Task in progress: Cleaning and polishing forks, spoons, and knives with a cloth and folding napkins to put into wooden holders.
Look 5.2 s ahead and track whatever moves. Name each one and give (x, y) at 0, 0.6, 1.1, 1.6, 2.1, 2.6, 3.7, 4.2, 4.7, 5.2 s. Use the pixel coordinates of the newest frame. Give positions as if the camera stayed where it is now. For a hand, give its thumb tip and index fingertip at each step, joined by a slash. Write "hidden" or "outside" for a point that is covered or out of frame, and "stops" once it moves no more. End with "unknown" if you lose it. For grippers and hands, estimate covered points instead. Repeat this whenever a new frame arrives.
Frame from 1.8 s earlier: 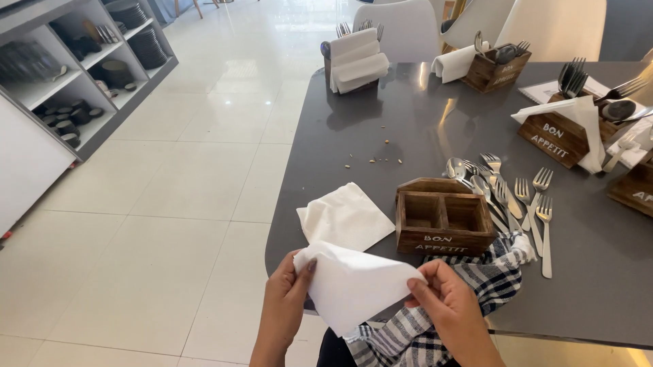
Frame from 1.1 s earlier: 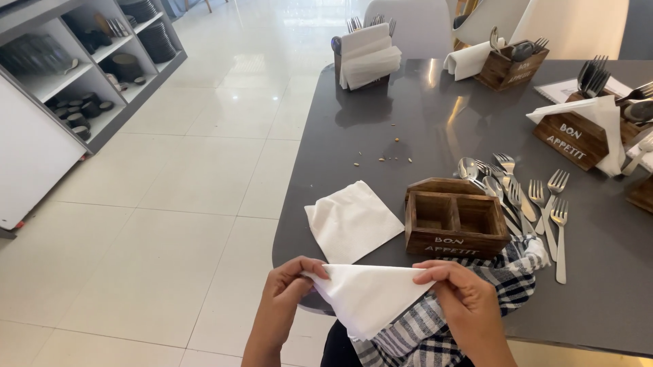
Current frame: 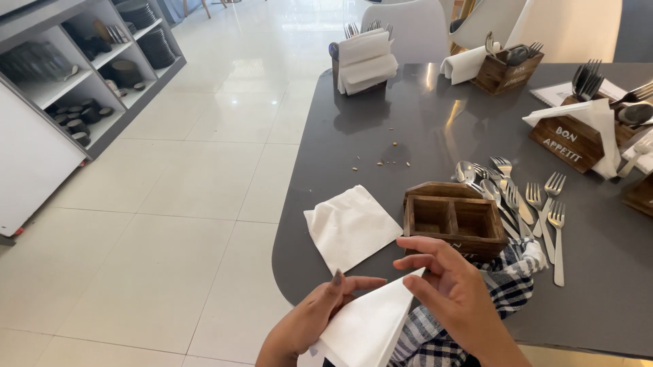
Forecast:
white paper napkin: (371, 322) (344, 279) (346, 220) (346, 229) (351, 233) (347, 221) (440, 228) (458, 243) (469, 159) (449, 184)
white paper napkin: (352, 227) (352, 227) (352, 227) (352, 227) (351, 237) (346, 224) (442, 230) (462, 246) (475, 159) (450, 184)
left hand: (346, 269)/(380, 286) (304, 231)/(363, 250) (298, 223)/(317, 217) (312, 212)/(304, 217) (330, 220)/(310, 210) (335, 214)/(330, 209) (369, 222)/(381, 221) (461, 216)/(457, 205) (454, 161)/(442, 157) (414, 196)/(412, 183)
right hand: (406, 277)/(402, 245) (378, 255)/(366, 227) (378, 197)/(387, 196) (394, 230)/(398, 222) (390, 242)/(401, 232) (367, 227)/(374, 182) (510, 207)/(486, 205) (510, 192)/(492, 179) (475, 194)/(480, 171) (485, 198)/(484, 187)

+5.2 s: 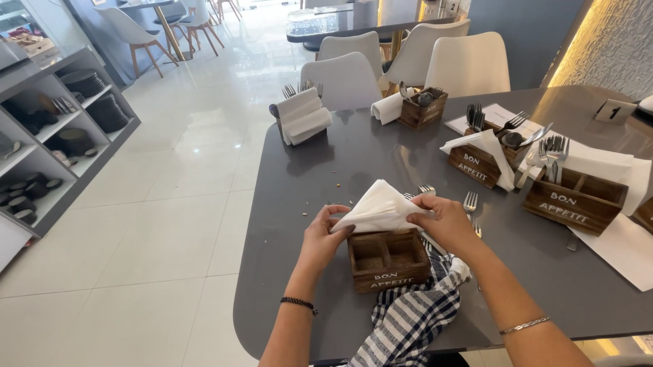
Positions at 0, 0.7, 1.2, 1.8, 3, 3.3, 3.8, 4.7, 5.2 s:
white paper napkin: (380, 209) (379, 224) (342, 198) stops
white paper napkin: (380, 209) (379, 224) (342, 198) stops
wooden Bon Appetit holder: (388, 259) (388, 259) (390, 255) (380, 246) (356, 230) (347, 228) stops
checkered cloth: (411, 316) (411, 316) (411, 316) (400, 323) (591, 332) (537, 321) (484, 270) (446, 248) (453, 247)
steel fork: hidden hidden hidden hidden (424, 264) (424, 264) (420, 227) stops
left hand: (351, 225)/(348, 213) (348, 245)/(346, 240) (370, 288)/(367, 253) (364, 271)/(358, 256) (345, 253)/(337, 232) (419, 268)/(412, 255) (420, 240)/(417, 236) (425, 246)/(428, 238) (422, 238)/(424, 230)
right hand: (410, 217)/(408, 207) (416, 232)/(412, 227) (453, 252)/(448, 246) (429, 267)/(434, 262) outside/(649, 327) (559, 339)/(543, 322) (449, 239)/(449, 232) (430, 237)/(428, 218) (444, 219)/(427, 216)

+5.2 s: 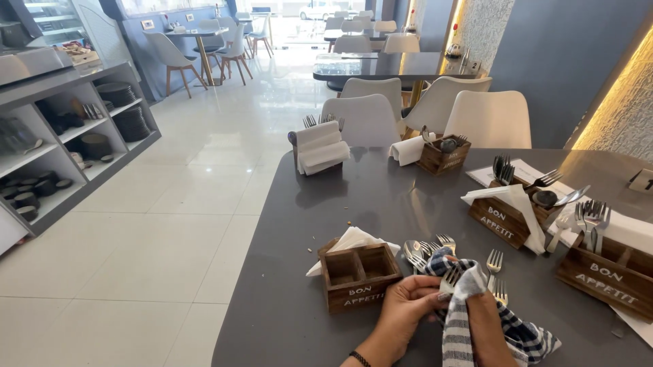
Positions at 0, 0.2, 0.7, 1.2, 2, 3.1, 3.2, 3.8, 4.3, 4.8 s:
checkered cloth: (469, 306) (467, 303) (467, 305) (465, 306) (479, 309) (454, 343) (453, 344) (465, 340) (470, 340) (473, 329)
steel fork: (446, 287) (443, 302) (436, 339) (428, 329) (453, 292) (430, 276) (416, 268) (380, 233) (389, 233) (389, 233)
left hand: (441, 294)/(444, 285) (452, 305)/(452, 284) (454, 314)/(456, 289) (447, 303)/(451, 277) (448, 296)/(439, 296) (434, 286)/(435, 256) (420, 273)/(418, 243) (386, 206)/(393, 195) (386, 224)/(400, 197) (431, 275)/(436, 270)
right hand: (466, 275)/(446, 268) (460, 284)/(455, 278) (457, 281)/(452, 277) (450, 279)/(444, 276) (493, 282)/(474, 281) (445, 295)/(428, 284) (440, 298)/(425, 292) (416, 304)/(407, 311) (411, 314)/(403, 323) (486, 274)/(475, 283)

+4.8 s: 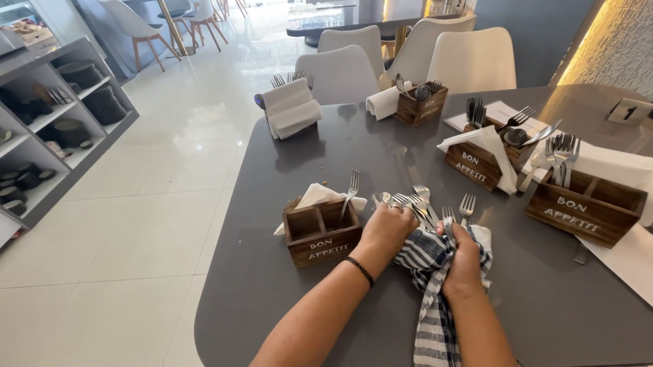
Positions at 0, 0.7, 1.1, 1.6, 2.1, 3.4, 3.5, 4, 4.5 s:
checkered cloth: (437, 275) (438, 259) (441, 265) (438, 274) (429, 283) (445, 282) (447, 282) (445, 285) (437, 291)
steel fork: (408, 204) (403, 207) (370, 225) (377, 227) (339, 228) (375, 298) (374, 297) (373, 290) (390, 279)
left hand: (403, 229)/(408, 224) (406, 231)/(407, 225) (381, 233)/(377, 207) (379, 228)/(368, 191) (305, 201)/(296, 175) (358, 217)/(401, 218) (358, 216)/(402, 217) (357, 216)/(400, 214) (391, 240)/(397, 223)
right hand: (452, 222)/(441, 232) (467, 220)/(452, 216) (398, 247)/(395, 227) (395, 248)/(391, 251) (376, 261)/(380, 264) (381, 261)/(381, 254) (377, 266)/(376, 259) (378, 260)/(378, 253) (421, 233)/(424, 229)

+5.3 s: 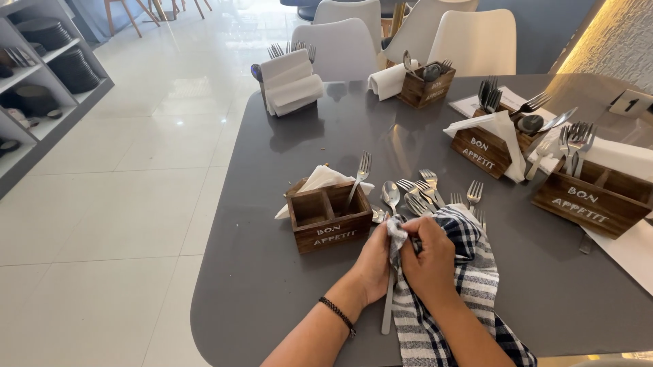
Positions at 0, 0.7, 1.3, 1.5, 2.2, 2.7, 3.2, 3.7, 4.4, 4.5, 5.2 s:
checkered cloth: (459, 275) (458, 277) (459, 292) (463, 289) (468, 278) (468, 280) (472, 279) (472, 279) (474, 278) (474, 276) (467, 270)
steel fork: (391, 280) (389, 270) (386, 277) (387, 278) (384, 229) (338, 154) (352, 183) (351, 184) (349, 180) (359, 178) (357, 179)
left hand: (387, 219)/(417, 227) (379, 211)/(411, 209) (386, 216)/(420, 213) (394, 223)/(425, 224) (382, 210)/(399, 215) (345, 123)/(354, 122) (364, 155)/(372, 152) (366, 158)/(370, 158) (360, 158)/(365, 154) (369, 160)/(376, 156) (393, 188)/(409, 163)
right hand: (405, 233)/(407, 231) (391, 248)/(401, 253) (389, 244)/(398, 250) (409, 230)/(418, 239) (407, 229)/(414, 229) (404, 231)/(410, 231) (401, 233)/(405, 233) (404, 231)/(408, 232) (403, 231)/(407, 230) (403, 231)/(407, 231) (476, 225)/(472, 228)

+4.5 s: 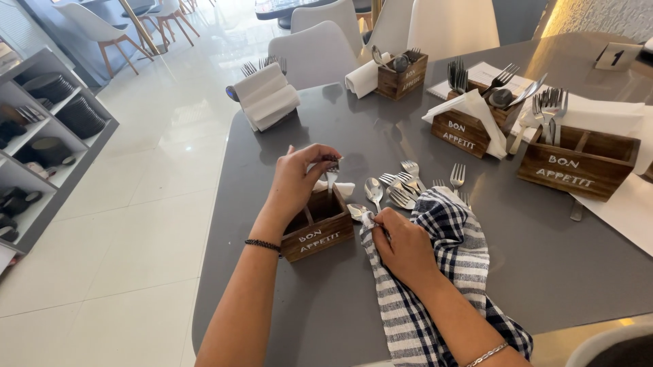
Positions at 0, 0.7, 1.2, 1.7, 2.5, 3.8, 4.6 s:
checkered cloth: (449, 260) (441, 255) (442, 250) (433, 243) (447, 229) (441, 249) (442, 255)
steel fork: hidden hidden (401, 192) (404, 193) (380, 177) (422, 232) (399, 194)
left hand: (328, 162)/(335, 157) (355, 185)/(364, 159) (404, 209)/(404, 199) (398, 205)/(396, 197) (353, 206)/(365, 193) (401, 257)/(404, 251) (355, 208)/(391, 199)
right hand: (375, 225)/(379, 224) (444, 209)/(442, 212) (476, 211)/(472, 208) (452, 202)/(451, 202) (458, 201)/(458, 200) (461, 204)/(454, 196) (378, 247)/(370, 230)

